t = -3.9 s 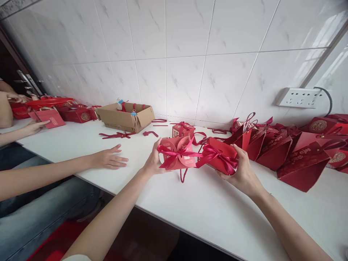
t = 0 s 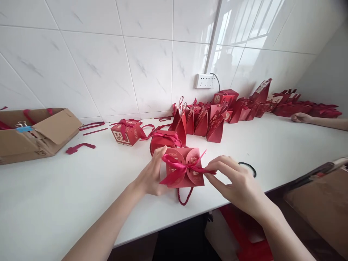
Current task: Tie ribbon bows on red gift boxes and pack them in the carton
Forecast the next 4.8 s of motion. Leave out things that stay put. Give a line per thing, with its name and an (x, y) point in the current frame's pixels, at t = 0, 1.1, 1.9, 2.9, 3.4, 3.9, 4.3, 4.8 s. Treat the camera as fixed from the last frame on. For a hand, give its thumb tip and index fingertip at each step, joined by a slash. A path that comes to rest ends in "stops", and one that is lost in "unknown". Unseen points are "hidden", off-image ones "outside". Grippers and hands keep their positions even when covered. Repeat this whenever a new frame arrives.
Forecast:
red gift box with petal top and cream label: (184, 167) (187, 184) (188, 185) (176, 187) (151, 186) (107, 183) stops
red gift box with round gold emblem: (165, 141) (165, 141) (165, 141) (165, 141) (165, 146) (184, 183) (195, 198) (197, 198)
left hand: (176, 185)/(166, 148) (194, 164)/(192, 164) (187, 158)/(183, 155) (94, 168)/(99, 169) (153, 199)/(159, 164) (163, 189)/(157, 189) (185, 199)/(188, 197) (196, 209)/(198, 186)
right hand: (207, 172)/(205, 173) (189, 146)/(186, 143) (203, 176)/(207, 191) (243, 152)/(243, 161) (166, 150)/(167, 130) (193, 192)/(190, 168) (212, 187)/(210, 182) (216, 191)/(230, 222)

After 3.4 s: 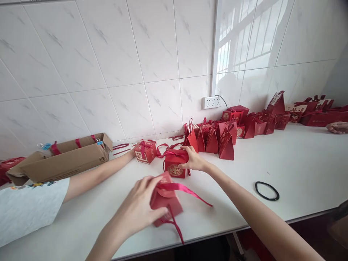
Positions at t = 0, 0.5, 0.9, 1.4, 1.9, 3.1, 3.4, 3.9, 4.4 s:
red gift box with petal top and cream label: (165, 199) (132, 192) stops
red gift box with round gold emblem: (177, 163) (189, 194) (198, 207) (199, 207) (201, 205) (200, 205) (201, 207) (198, 208) (199, 205)
left hand: (166, 210)/(171, 179) (173, 198)/(169, 199) (192, 210)/(196, 209) (204, 222)/(205, 200) (206, 219)/(204, 198) (203, 210)/(204, 198) (183, 187)/(182, 183) (180, 193)/(175, 213) (193, 201)/(180, 185)
right hand: (178, 166)/(179, 148) (203, 208)/(196, 182) (217, 201)/(218, 198) (219, 204)/(235, 237) (228, 232)/(234, 247) (227, 247)/(233, 257) (209, 190)/(220, 201) (208, 187)/(221, 207) (215, 237)/(206, 176)

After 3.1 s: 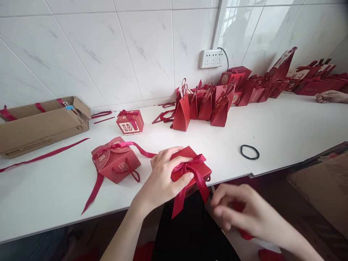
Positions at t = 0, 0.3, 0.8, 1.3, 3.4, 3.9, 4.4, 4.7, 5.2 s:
red gift box with petal top and cream label: (116, 160) (116, 160) (116, 160) (116, 160) (116, 160) (116, 160) (116, 160) (116, 160) (140, 151)
left hand: (191, 172)/(192, 161) (171, 152)/(171, 148) (169, 158)/(162, 176) (182, 164)/(168, 151) unknown
right hand: (212, 199)/(215, 205) (199, 153)/(208, 163) (199, 151)/(209, 167) (200, 191)/(196, 141) unknown

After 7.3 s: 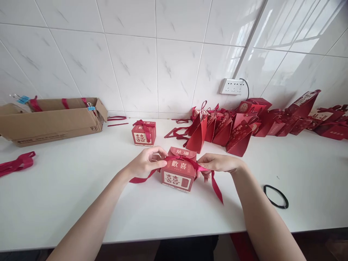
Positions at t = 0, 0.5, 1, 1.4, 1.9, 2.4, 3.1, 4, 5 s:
red gift box with petal top and cream label: (179, 170) (180, 169) (180, 169) (180, 170) (187, 172) (186, 172) (184, 174) (187, 172) (183, 166)
left hand: (168, 162)/(166, 159) (170, 157)/(163, 167) (169, 158)/(159, 165) (166, 160)/(156, 172) (174, 165)/(164, 176) (168, 163)/(161, 172) (178, 151)/(176, 152) (181, 149)/(180, 160) (177, 146)/(178, 151)
right hand: (194, 168)/(199, 179) (201, 159)/(205, 159) (197, 164)/(203, 167) (201, 166)/(210, 170) (186, 156)/(186, 165) (181, 155)/(182, 149) (179, 155)/(178, 158) (185, 149)/(186, 151) (184, 152)/(182, 151)

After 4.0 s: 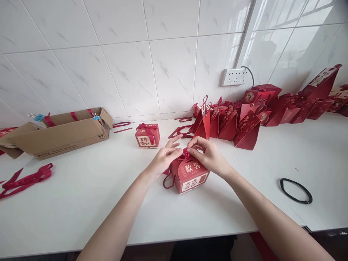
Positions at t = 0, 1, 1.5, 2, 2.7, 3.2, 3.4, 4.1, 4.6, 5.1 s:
red gift box with petal top and cream label: (190, 173) (186, 167) (187, 167) (186, 166) (186, 167) (186, 167) (185, 167) (186, 170) (181, 177) (186, 173)
left hand: (184, 149)/(184, 160) (179, 146)/(181, 151) (179, 147)/(181, 155) (174, 154)/(170, 161) (177, 151)/(174, 154) (176, 150)/(172, 157) (173, 150)/(166, 158) (177, 153)/(170, 161) (172, 163)/(161, 170) (177, 158)/(169, 165)
right hand: (188, 149)/(189, 150) (187, 151)/(185, 151) (190, 147)/(188, 152) (196, 149)/(196, 153) (190, 151)/(194, 155) (189, 150)/(195, 156) (190, 152)/(198, 156) (188, 152)/(203, 159) (198, 155)/(214, 157) (188, 158)/(203, 164)

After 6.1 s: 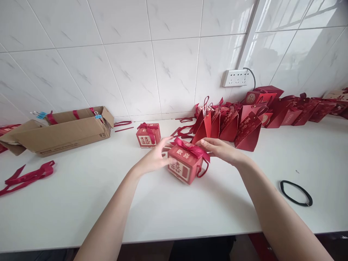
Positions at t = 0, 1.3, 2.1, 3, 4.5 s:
red gift box with petal top and cream label: (185, 162) (180, 160) (179, 157) (180, 159) (185, 160)
left hand: (178, 158)/(173, 138) (173, 150)/(166, 157) (176, 162)/(165, 165) (171, 144)/(168, 149) (186, 146)/(178, 144)
right hand: (199, 140)/(197, 151) (188, 157)/(190, 146) (183, 164)/(185, 136) (186, 145)/(186, 146) (193, 154)/(211, 158)

